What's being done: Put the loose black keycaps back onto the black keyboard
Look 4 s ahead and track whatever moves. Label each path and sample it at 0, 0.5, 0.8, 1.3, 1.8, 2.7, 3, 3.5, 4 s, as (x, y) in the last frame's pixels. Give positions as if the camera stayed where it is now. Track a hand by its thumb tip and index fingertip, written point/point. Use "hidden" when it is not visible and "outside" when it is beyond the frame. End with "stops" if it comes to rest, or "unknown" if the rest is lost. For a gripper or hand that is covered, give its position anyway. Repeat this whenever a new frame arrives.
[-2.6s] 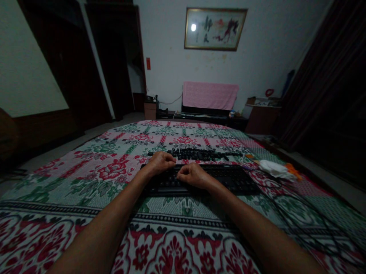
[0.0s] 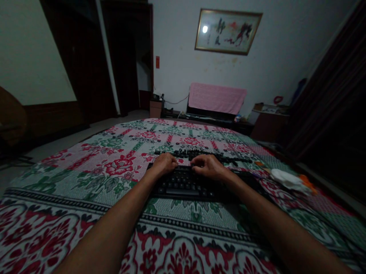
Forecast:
black keycap: (192, 165) (189, 178) (190, 181) (190, 180) (189, 180) (189, 178) hidden hidden hidden
right hand: (195, 168)/(192, 165) (195, 182)/(189, 181) (194, 183)/(189, 181) (192, 181)/(189, 181) (191, 181)/(189, 182) (192, 179)/(189, 179) (193, 164)/(190, 163) (193, 161)/(192, 161) (195, 162)/(191, 157)

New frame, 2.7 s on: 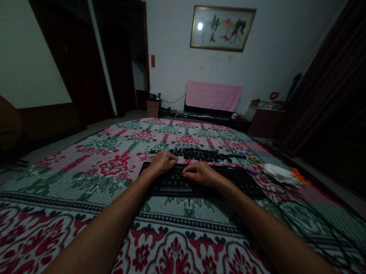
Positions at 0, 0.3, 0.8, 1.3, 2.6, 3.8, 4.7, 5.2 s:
black keycap: hidden hidden (184, 156) (185, 158) (194, 170) (188, 179) stops
right hand: (186, 176)/(183, 177) (187, 162)/(185, 161) (187, 159)/(187, 159) (189, 160)/(186, 155) (197, 174)/(192, 168) (191, 180)/(188, 180) stops

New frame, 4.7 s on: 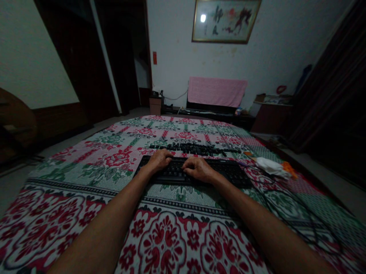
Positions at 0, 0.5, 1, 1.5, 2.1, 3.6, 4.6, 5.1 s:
left hand: (170, 159)/(173, 158) (169, 159)/(173, 157) (169, 159)/(173, 157) (169, 158)/(173, 156) (177, 165)/(179, 167) (178, 168)/(179, 168) stops

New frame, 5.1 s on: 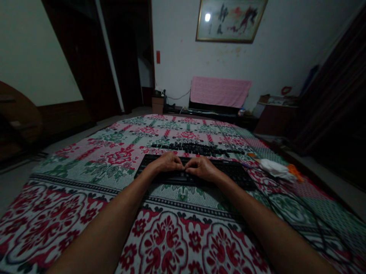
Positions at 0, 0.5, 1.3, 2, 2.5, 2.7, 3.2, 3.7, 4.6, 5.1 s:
black keycap: (185, 170) (184, 171) (185, 169) (184, 170) (183, 169) (183, 169) (184, 162) stops
left hand: (183, 168)/(182, 170) (183, 169)/(183, 169) (182, 167)/(182, 169) (182, 170)/(182, 171) (180, 167)/(183, 168) (180, 167)/(182, 168) (181, 162)/(183, 162) (185, 163)/(188, 159) (185, 160)/(187, 158) (184, 160)/(185, 154)
right hand: (188, 170)/(185, 170) (187, 171)/(186, 171) (188, 168)/(185, 169) (187, 170)/(186, 172) (188, 172)/(184, 171) (188, 171)/(185, 173) (189, 166)/(185, 166) (189, 165)/(185, 160) (189, 164)/(184, 159) (187, 163)/(185, 158)

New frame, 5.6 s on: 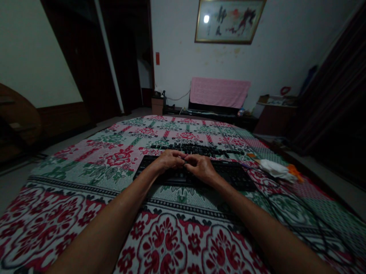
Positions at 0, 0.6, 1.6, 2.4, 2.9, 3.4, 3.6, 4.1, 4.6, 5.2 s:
black keycap: (185, 163) (182, 169) (184, 162) (185, 167) (184, 170) (185, 170) (184, 170) (185, 171) hidden hidden
left hand: (184, 163)/(187, 158) (180, 162)/(182, 160) (182, 163)/(182, 166) (182, 164)/(181, 168) (181, 170)/(184, 169) (182, 171)/(183, 170) (182, 171)/(183, 170) (182, 169)/(183, 170) (176, 157)/(177, 156) (173, 157)/(174, 157)
right hand: (187, 165)/(183, 161) (186, 170)/(182, 171) (188, 164)/(184, 163) (188, 169)/(186, 168) (187, 171)/(184, 171) (187, 171)/(184, 172) (188, 172)/(184, 172) (188, 171)/(185, 173) (189, 168)/(187, 171) (188, 153)/(186, 151)

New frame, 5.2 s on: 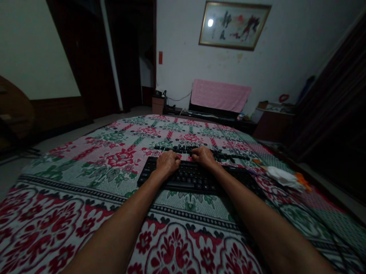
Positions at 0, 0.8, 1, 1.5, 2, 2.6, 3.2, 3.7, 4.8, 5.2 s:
black keycap: hidden (191, 155) (197, 157) (201, 168) (198, 173) (197, 174) stops
left hand: (179, 160)/(180, 160) (179, 160)/(180, 160) (179, 160)/(180, 160) (180, 161)/(179, 160) (195, 173)/(198, 172) (195, 176)/(195, 176) stops
right hand: (194, 156)/(192, 153) (193, 157)/(193, 154) (200, 161)/(198, 157) (205, 171)/(201, 168) (204, 176)/(199, 174) (202, 177)/(197, 173) stops

